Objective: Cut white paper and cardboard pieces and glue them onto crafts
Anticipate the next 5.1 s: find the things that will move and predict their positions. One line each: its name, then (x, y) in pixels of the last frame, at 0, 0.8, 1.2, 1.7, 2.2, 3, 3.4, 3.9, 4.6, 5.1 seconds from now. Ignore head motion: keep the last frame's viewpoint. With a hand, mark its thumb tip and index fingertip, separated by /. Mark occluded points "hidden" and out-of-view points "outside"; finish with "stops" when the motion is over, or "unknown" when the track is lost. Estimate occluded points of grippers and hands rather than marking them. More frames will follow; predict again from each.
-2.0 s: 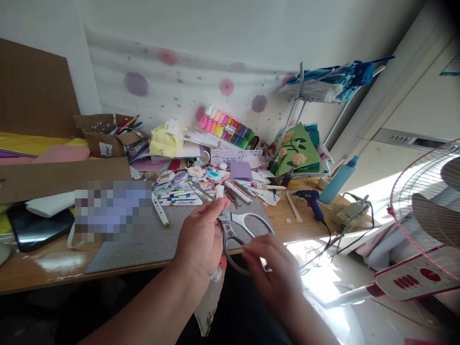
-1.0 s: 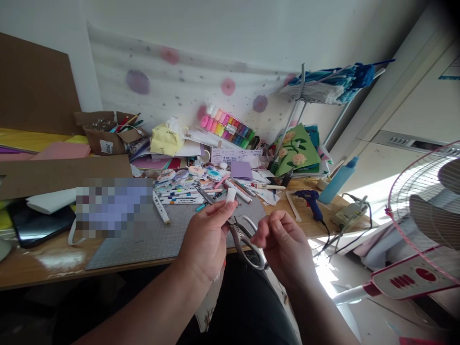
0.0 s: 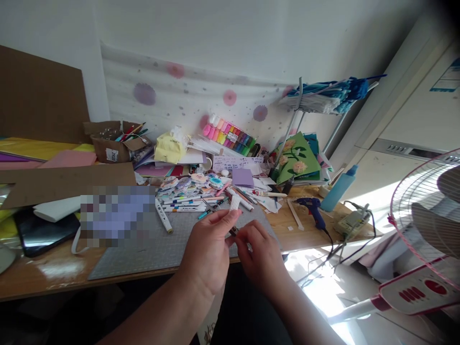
silver scissors: (234, 231) (233, 227) (232, 224) (241, 220) (244, 226) (235, 222) (229, 220) (234, 221) (239, 223) (236, 225)
small white paper strip: (235, 202) (228, 201) (223, 196) (207, 188) (229, 204) (224, 200) (209, 193) (221, 195) (226, 199) (229, 200)
left hand: (243, 210)/(239, 212) (236, 207)/(230, 208) (229, 202)/(225, 203) (211, 196)/(210, 196) (230, 209)/(229, 210) (229, 206)/(228, 206) (216, 198)/(216, 200) (226, 203)/(226, 205) (231, 208)/(231, 208) (234, 206)/(233, 206)
right hand: (241, 240)/(238, 247) (245, 238)/(237, 236) (248, 241)/(244, 249) (264, 259)/(260, 259) (251, 249)/(256, 246) (235, 246)/(235, 251) (245, 252)/(242, 260) (240, 254)/(234, 249) (244, 257)/(240, 256) (240, 254)/(233, 251)

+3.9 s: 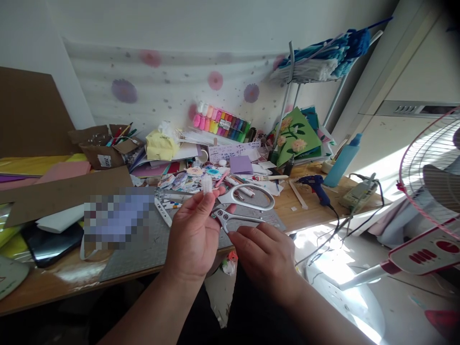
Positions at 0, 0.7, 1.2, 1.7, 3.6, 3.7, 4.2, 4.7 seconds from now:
silver scissors: (226, 210) (232, 212) (229, 213) (230, 214) (221, 212) (233, 218) (222, 233) (231, 233)
small white paper strip: (207, 185) (213, 189) (217, 189) (220, 188) (188, 177) (200, 178) (201, 198) (215, 200)
left hand: (214, 193)/(214, 195) (219, 197)/(219, 198) (222, 195)/(222, 195) (228, 195)/(226, 197) (194, 189)/(195, 189) (206, 192)/(210, 195) (202, 211)/(205, 212) (219, 208)/(217, 208)
right hand: (239, 241)/(231, 238) (243, 244)/(237, 243) (239, 241)/(231, 239) (236, 237)/(233, 244) (386, 279)/(376, 260) (349, 264)/(332, 236) (320, 246)/(314, 239) (273, 235)/(282, 251)

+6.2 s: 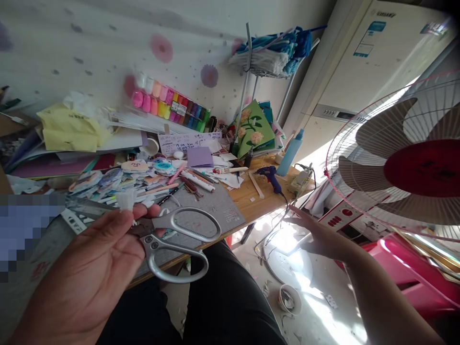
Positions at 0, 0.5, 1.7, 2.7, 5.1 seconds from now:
silver scissors: (157, 235) (157, 243) (160, 239) (223, 221) (257, 227)
small white paper strip: (126, 201) (130, 210) (142, 207) (194, 244) (216, 209)
left hand: (133, 214)/(132, 215) (134, 219)/(130, 221) (150, 216)/(146, 216) (194, 248)/(190, 264) (217, 206)/(215, 215)
right hand: (303, 243)/(290, 226) (285, 230)/(279, 214) (287, 137)/(280, 128) (193, 261)/(214, 212) (255, 237)/(247, 234)

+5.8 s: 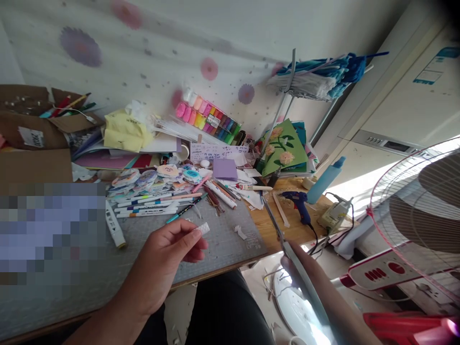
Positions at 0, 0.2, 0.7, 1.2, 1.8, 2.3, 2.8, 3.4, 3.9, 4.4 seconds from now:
silver scissors: (287, 249) (273, 229) (263, 219) (266, 223) stops
small white paper strip: (203, 229) (201, 235) (189, 272) (187, 272) (179, 265) (145, 259) (139, 265) stops
small white paper strip: hidden hidden hidden hidden hidden (208, 248) (217, 243) (210, 252) (218, 247) (218, 247)
left hand: (203, 229)/(200, 239) (202, 236)/(199, 248) (188, 271)/(185, 287) (192, 282)/(191, 274) (178, 264)/(176, 268) (138, 262)/(141, 264) (129, 261)/(140, 252) (190, 263)/(189, 262) (183, 252)/(188, 255) (182, 252)/(181, 236)
right hand: (278, 256)/(276, 244) (277, 237)/(279, 219) (264, 235)/(264, 232) (189, 269)/(196, 274) (179, 272)/(183, 254) (211, 245)/(209, 248) (229, 240)/(215, 235) (218, 250)/(208, 244) (235, 230)/(230, 224) (232, 268)/(226, 266)

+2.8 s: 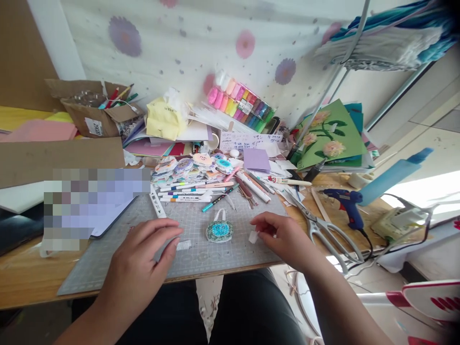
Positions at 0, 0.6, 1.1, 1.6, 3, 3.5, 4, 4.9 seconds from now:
small white paper strip: (253, 236) (248, 245) (254, 239) stops
teal mini bag craft with white handle: (219, 231) (219, 231) (224, 229) (218, 231) hidden hidden (232, 283) (213, 336)
blue hot glue gun: (348, 201) (348, 201) (348, 201) (348, 201) (348, 201) (349, 231) (352, 296) (325, 321)
left hand: (175, 241)/(183, 235) (229, 252)/(228, 251) (222, 240)/(226, 244) (218, 239)/(217, 224) unknown
right hand: (266, 235)/(251, 227) (256, 244)/(246, 235) (275, 226)/(269, 219) (274, 266)/(269, 263) (325, 239)/(321, 218) unknown

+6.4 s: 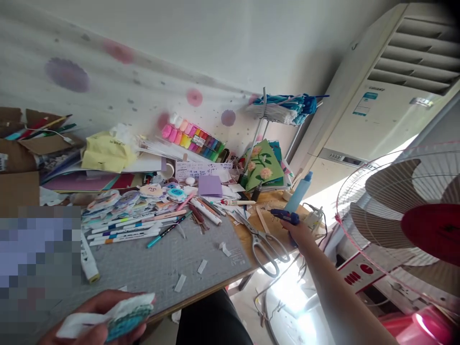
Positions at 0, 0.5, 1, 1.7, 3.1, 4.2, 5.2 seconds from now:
small white paper strip: (180, 283) (180, 283) (180, 283) (152, 330) (138, 338) hidden hidden
teal mini bag craft with white handle: hidden hidden (100, 313) (98, 343) outside (124, 333) (110, 324)

